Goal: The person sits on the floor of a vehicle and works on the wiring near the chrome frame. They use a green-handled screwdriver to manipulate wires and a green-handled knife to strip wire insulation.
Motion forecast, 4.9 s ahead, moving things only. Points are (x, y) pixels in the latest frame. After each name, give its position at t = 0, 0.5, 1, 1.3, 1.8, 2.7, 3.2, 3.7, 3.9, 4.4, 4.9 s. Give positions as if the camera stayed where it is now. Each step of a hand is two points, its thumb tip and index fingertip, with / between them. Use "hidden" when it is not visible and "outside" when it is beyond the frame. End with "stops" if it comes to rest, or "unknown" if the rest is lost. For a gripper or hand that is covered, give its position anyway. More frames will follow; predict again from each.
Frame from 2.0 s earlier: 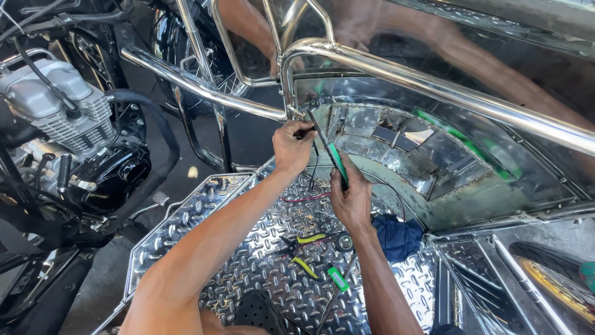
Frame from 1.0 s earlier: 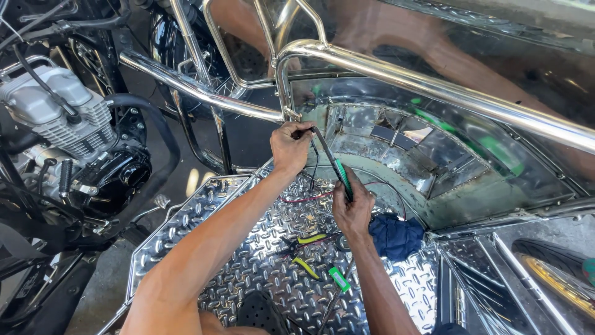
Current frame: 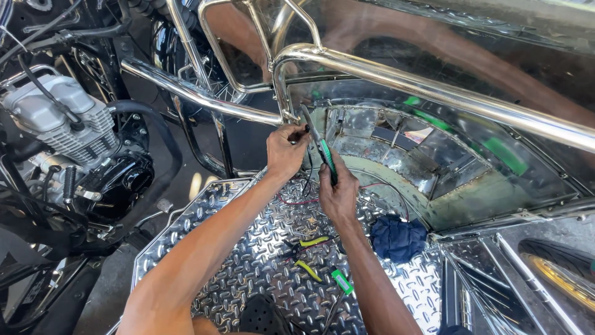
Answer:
green-handled utility knife: (324, 150) (337, 152) (335, 156) (333, 153) (341, 154) (332, 155) (331, 156) (333, 164) stops
left hand: (309, 133)/(307, 126) (318, 142)/(309, 124) (324, 148)/(312, 128) (321, 146)/(310, 135) (311, 134)/(309, 131) (307, 133)/(309, 125) (308, 134)/(308, 125) (306, 133)/(310, 129) stops
right hand: (325, 167)/(327, 152) (321, 169)/(325, 169) (320, 162)/(324, 170) (319, 160)/(323, 168) (336, 182)/(343, 155) (329, 168)/(333, 161) (326, 168)/(331, 160) (331, 176)/(335, 167) (334, 175)/(337, 166) (338, 177)/(342, 167) (333, 179)/(337, 170)

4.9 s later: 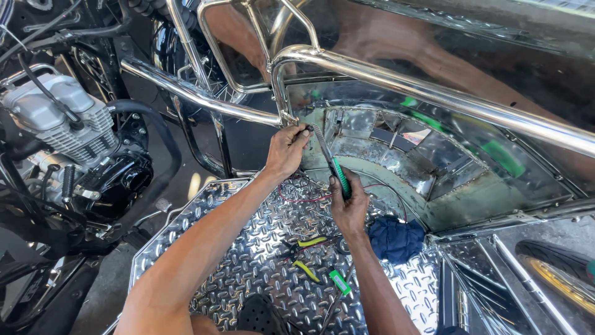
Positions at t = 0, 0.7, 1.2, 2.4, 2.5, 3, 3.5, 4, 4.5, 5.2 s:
green-handled utility knife: (336, 166) (327, 155) (323, 153) (330, 167) (332, 164) (326, 157) (328, 165) (333, 177) (338, 225) (340, 231)
thin black wire: (300, 161) (298, 161) (299, 159) (299, 158) (299, 158) (299, 158) (298, 157) (299, 158) (306, 162) (307, 176)
left hand: (304, 130)/(306, 126) (304, 131)/(304, 127) (302, 132)/(303, 128) (301, 132)/(305, 132) (300, 132)/(305, 130) (301, 131)/(304, 126) (300, 131)/(303, 127) (300, 130)/(307, 127) (308, 146)/(313, 131) (305, 189)/(307, 181)
right hand: (333, 180)/(337, 171) (325, 169)/(328, 159) (316, 164)/(321, 156) (325, 182)/(329, 171) (326, 179)/(331, 168) (322, 169)/(327, 160) (324, 178)/(328, 168) (329, 191)/(334, 179) (337, 241)/(337, 216) (309, 174)/(309, 174)

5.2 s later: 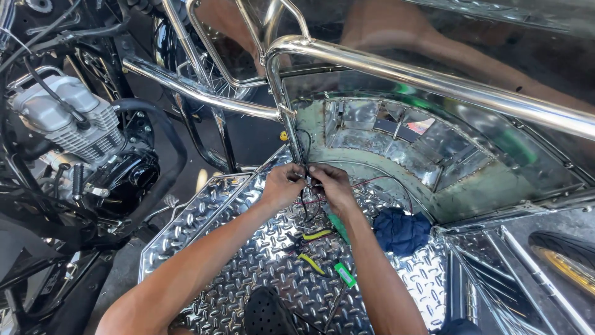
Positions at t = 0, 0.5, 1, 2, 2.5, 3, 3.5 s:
thin black wire: (307, 169) (307, 166) (308, 165) (311, 165) (313, 163) stops
left hand: (304, 182)/(307, 174) (305, 175)/(307, 169) (305, 172)/(307, 168) (308, 171)/(308, 167) (308, 168)/(309, 164) (307, 162)/(308, 161) (304, 163)/(305, 170)

